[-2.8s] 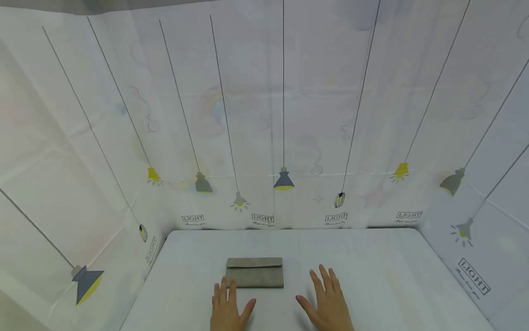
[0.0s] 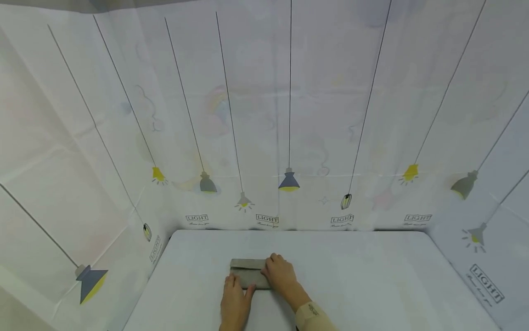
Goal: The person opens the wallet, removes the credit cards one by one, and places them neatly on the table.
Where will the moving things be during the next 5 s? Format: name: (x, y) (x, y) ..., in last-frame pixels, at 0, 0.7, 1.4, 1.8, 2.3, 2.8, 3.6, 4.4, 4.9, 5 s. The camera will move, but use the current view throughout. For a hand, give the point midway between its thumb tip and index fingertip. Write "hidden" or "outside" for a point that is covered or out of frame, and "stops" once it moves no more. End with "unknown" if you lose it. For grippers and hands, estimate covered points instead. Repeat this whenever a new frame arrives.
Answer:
right hand: (272, 265) (270, 264) (273, 263) (272, 261) (272, 261) (272, 256) (274, 255) (280, 252) (286, 254) (286, 255)

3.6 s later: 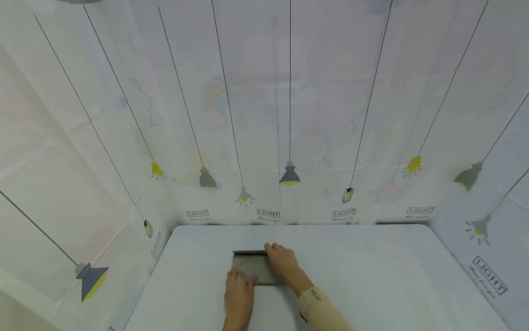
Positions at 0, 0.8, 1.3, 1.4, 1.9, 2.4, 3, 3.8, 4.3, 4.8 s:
left hand: (254, 272) (254, 273) (255, 273) (255, 273) (254, 272) (251, 265) (244, 255) (239, 251) (235, 267) (234, 288)
right hand: (275, 250) (282, 247) (287, 249) stops

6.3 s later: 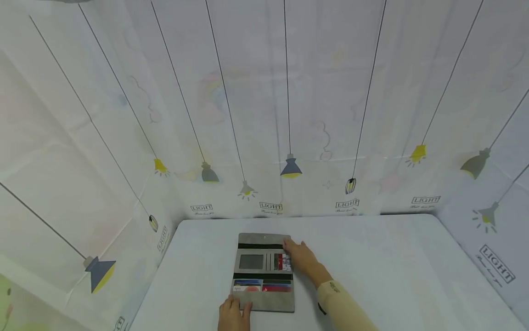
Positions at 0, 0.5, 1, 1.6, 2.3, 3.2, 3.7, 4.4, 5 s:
right hand: (290, 244) (292, 248) (290, 249) (285, 261) (282, 282) (280, 285) (281, 283) stops

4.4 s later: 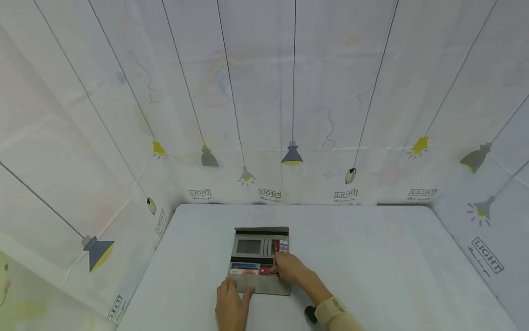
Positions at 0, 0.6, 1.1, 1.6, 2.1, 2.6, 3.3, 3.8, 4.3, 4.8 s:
red VIP card: (271, 272) (273, 272) (273, 272) (273, 272) (273, 271) (273, 270) (274, 267) (278, 260) (296, 248) (308, 240)
right hand: (279, 267) (281, 267) (284, 268) (284, 266) (285, 266) (286, 266) (287, 260) (292, 255) (308, 245) (321, 237)

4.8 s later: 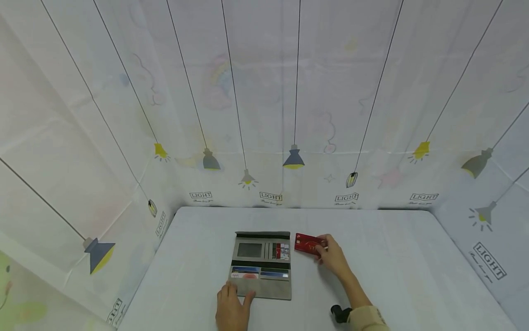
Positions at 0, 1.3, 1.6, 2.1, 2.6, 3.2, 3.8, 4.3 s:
red VIP card: (309, 244) (307, 234) stops
right hand: (323, 240) (320, 229) (320, 230) (319, 229) (319, 229) (319, 229) (314, 233) (305, 242)

